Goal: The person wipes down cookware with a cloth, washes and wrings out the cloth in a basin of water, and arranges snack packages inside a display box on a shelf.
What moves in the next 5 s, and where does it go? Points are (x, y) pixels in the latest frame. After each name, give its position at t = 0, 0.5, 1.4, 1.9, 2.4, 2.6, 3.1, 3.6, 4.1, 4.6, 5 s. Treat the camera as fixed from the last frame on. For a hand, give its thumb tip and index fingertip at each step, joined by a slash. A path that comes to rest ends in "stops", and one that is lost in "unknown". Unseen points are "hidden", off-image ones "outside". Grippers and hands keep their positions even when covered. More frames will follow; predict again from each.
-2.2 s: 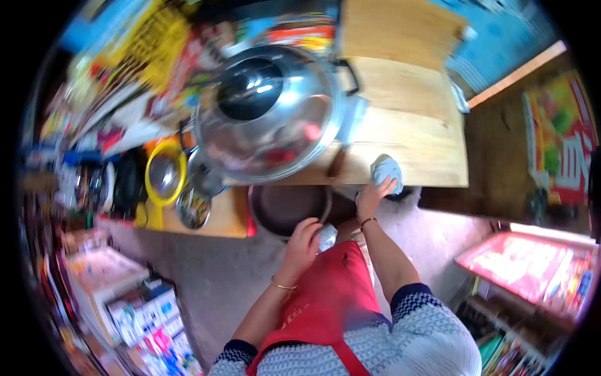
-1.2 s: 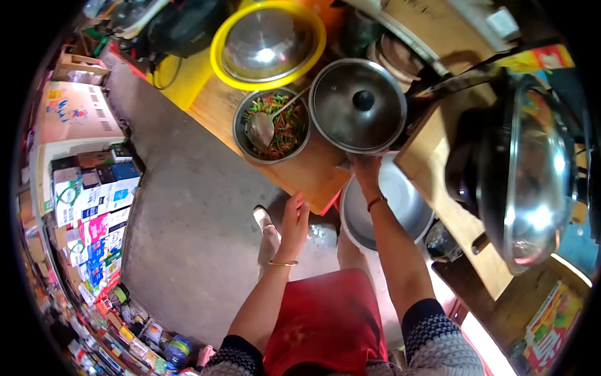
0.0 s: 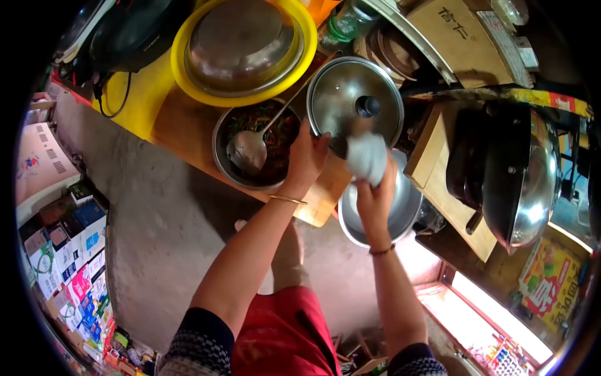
grey cleaning cloth: (367, 157) (313, 89) (370, 134) (337, 173) (311, 204) (282, 203) (167, 79) (154, 79) (121, 93) (114, 32) (122, 21)
steel bowl of vegetables with ladle: (256, 144) (256, 144) (256, 144) (256, 144) (259, 145) (249, 135) (225, 125) stops
black-rimmed glass lid with red-button handle: (139, 30) (139, 30) (139, 30) (139, 30) (139, 30) (139, 30) (139, 30) (139, 30) (139, 30) (139, 30) (150, 18)
left hand: (328, 139)/(318, 120) (323, 137)/(311, 120) (326, 137)/(315, 115) (276, 151)/(279, 144) (223, 146)/(222, 147) (225, 143)/(220, 139) (119, 164)/(127, 155) (98, 144)/(101, 138) (92, 161)/(97, 157) unknown
right hand: (364, 180)/(374, 149) (327, 107)/(324, 87) (373, 150)/(385, 128) (351, 167)/(358, 154) (278, 212)/(283, 194) (242, 213)/(241, 196) (163, 91)/(171, 67) (150, 92)/(149, 75) (117, 106)/(113, 90) (96, 66)/(100, 47) (118, 37)/(124, 13)

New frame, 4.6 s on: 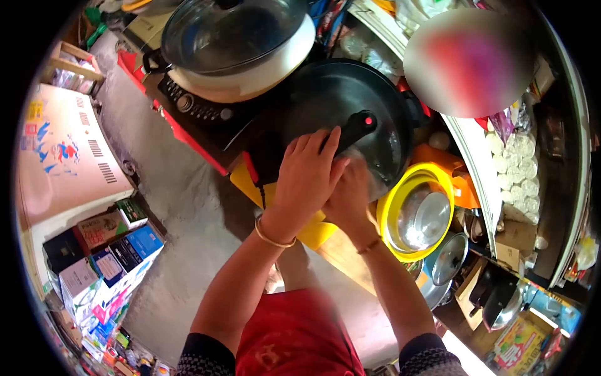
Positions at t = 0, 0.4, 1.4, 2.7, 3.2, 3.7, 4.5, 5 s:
grey cleaning cloth: (362, 174) (370, 163) (399, 104) (445, 146) (378, 127) hidden hidden hidden
black-rimmed glass lid with red-button handle: (347, 127) (348, 130) (355, 145) (332, 132) (275, 68) (245, 64) (253, 65) (258, 67)
left hand: (336, 160)/(336, 128) (345, 152)/(345, 124) (354, 156)/(348, 129) (337, 171)/(349, 116) (265, 53)/(278, 20) (259, 57)/(290, 22) (276, 62)/(294, 43) (279, 57)/(300, 39)
right hand: (318, 192)/(323, 164) (362, 182)/(377, 155) (398, 107)/(412, 98) (445, 156)/(451, 141) (363, 128)/(381, 118) (355, 126)/(359, 116) (329, 131)/(331, 117) (337, 156)/(334, 138)

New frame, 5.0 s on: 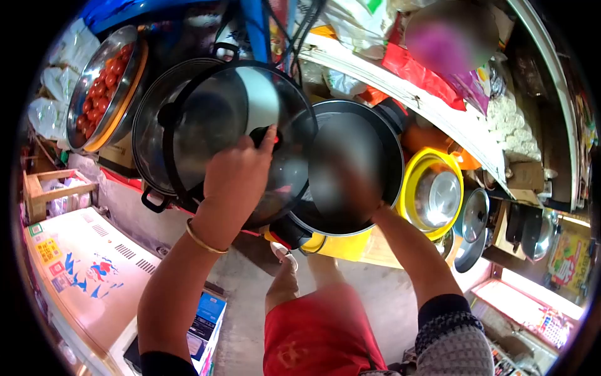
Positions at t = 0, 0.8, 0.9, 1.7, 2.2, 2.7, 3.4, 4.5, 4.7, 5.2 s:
grey cleaning cloth: hidden hidden (314, 203) (335, 170) (337, 195) (398, 218) (406, 190) (394, 134) (383, 155) (338, 196)
black-rimmed glass lid with red-button handle: (240, 143) (241, 145) (241, 147) (242, 146) (251, 145) (350, 178) (345, 168) (336, 175) stops
left hand: (262, 160)/(269, 132) (261, 157)/(270, 132) (266, 158)/(271, 132) (255, 158)/(270, 134) (273, 162)/(278, 133) (368, 195)/(376, 164) (352, 184)/(362, 159) (312, 227)/(281, 195) (311, 227)/(282, 195) (296, 223)/(275, 186)
right hand: (343, 184)/(334, 170) (324, 203)/(323, 195) (327, 203)/(322, 201) (326, 194)/(313, 187) (343, 192)/(339, 179) (403, 223)/(404, 202) (412, 197)/(412, 183) (400, 155)/(400, 134) (387, 181)/(379, 158) (310, 227)/(295, 210)

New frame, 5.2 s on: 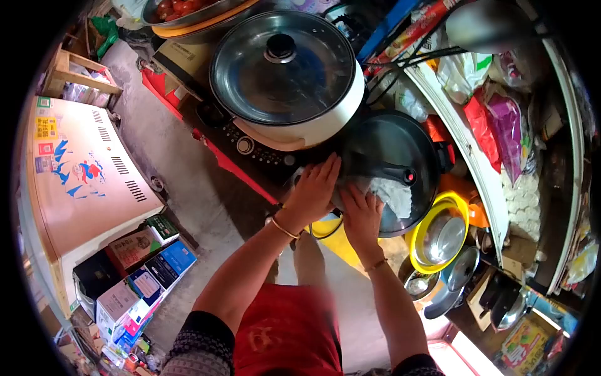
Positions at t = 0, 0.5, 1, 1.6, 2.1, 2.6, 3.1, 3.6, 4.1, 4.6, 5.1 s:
grey cleaning cloth: (387, 195) (367, 125) (318, 39) (223, 50) (299, 78) (295, 185) (207, 148) (250, 179) (322, 220) (386, 301) (410, 358)
left hand: (336, 203)/(339, 161) (329, 210)/(328, 171) (215, 92)/(215, 89) (227, 106)/(219, 95) (225, 101)/(212, 91) (229, 175)/(229, 168) (190, 191)/(199, 184) (243, 196)/(248, 190) (335, 247)/(332, 240) (381, 318)/(379, 314) (419, 355)/(423, 345)
right hand: (348, 213)/(343, 190) (380, 133)/(375, 115) (322, 61)/(323, 38) (223, 61)/(224, 45) (300, 112)/(295, 82) (292, 199)/(299, 183) (211, 154)/(205, 142) (257, 193)/(254, 176) (328, 241)/(331, 228) (370, 314)/(373, 310) (419, 362)/(417, 355)

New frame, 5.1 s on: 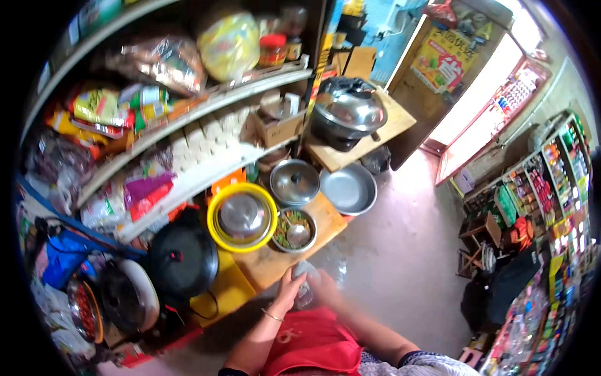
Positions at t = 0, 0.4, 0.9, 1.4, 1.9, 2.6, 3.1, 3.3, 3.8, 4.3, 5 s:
grey cleaning cloth: (304, 283) (363, 254) (400, 212) (372, 173) (345, 182) (345, 182) (355, 178) (350, 183) (346, 186) (356, 181) (347, 187)
left hand: (306, 273)/(303, 264) (359, 244)/(357, 241) (389, 200)/(384, 196) (366, 179)/(361, 172) (347, 195)/(348, 186) (349, 190)/(347, 188) (354, 189)/(352, 187) (354, 189)/(354, 185) (347, 184)/(336, 188) (346, 181)/(348, 183) (343, 184)/(338, 188)
right hand: (308, 276)/(311, 271) (376, 250)/(369, 250) (412, 206)/(412, 205) (384, 179)/(383, 173) (353, 195)/(351, 182) (346, 194)/(347, 191) (354, 181)/(353, 178) (346, 186)/(345, 185) (351, 197)/(348, 192) (357, 180)/(356, 178) (352, 193)/(348, 189)

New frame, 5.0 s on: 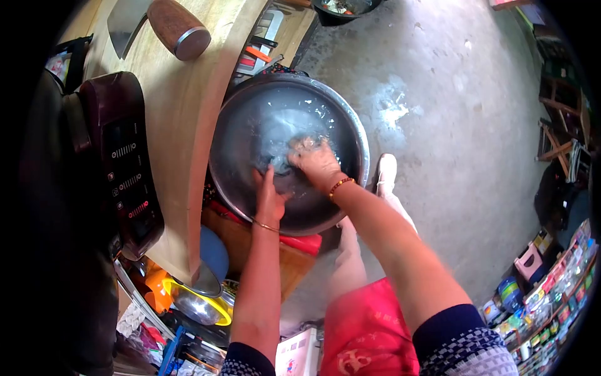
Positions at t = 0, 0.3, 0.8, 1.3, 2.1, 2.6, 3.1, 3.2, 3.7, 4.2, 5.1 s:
grey cleaning cloth: (285, 150) (283, 177) (284, 188) (282, 152) (275, 159) (281, 156) (281, 166) (266, 166) (258, 203) (277, 214) hidden
left hand: (267, 165)/(269, 160) (271, 170)/(282, 160) (274, 170)/(284, 164) (262, 168)/(270, 166) (261, 180)/(276, 169) (287, 182)/(272, 144) (272, 180)/(273, 176) (278, 185)/(277, 170) (243, 228)/(226, 198) (288, 260)/(279, 243) (298, 257)/(284, 216)
right hand: (304, 166)/(291, 154) (270, 224)/(260, 218) (274, 166)/(282, 163) (306, 168)/(291, 157) (264, 196)/(264, 184) (309, 170)/(289, 161) (301, 169)/(293, 151) (272, 173)/(270, 154) (257, 169)/(262, 174) (277, 199)/(267, 196) (285, 245)/(267, 230)

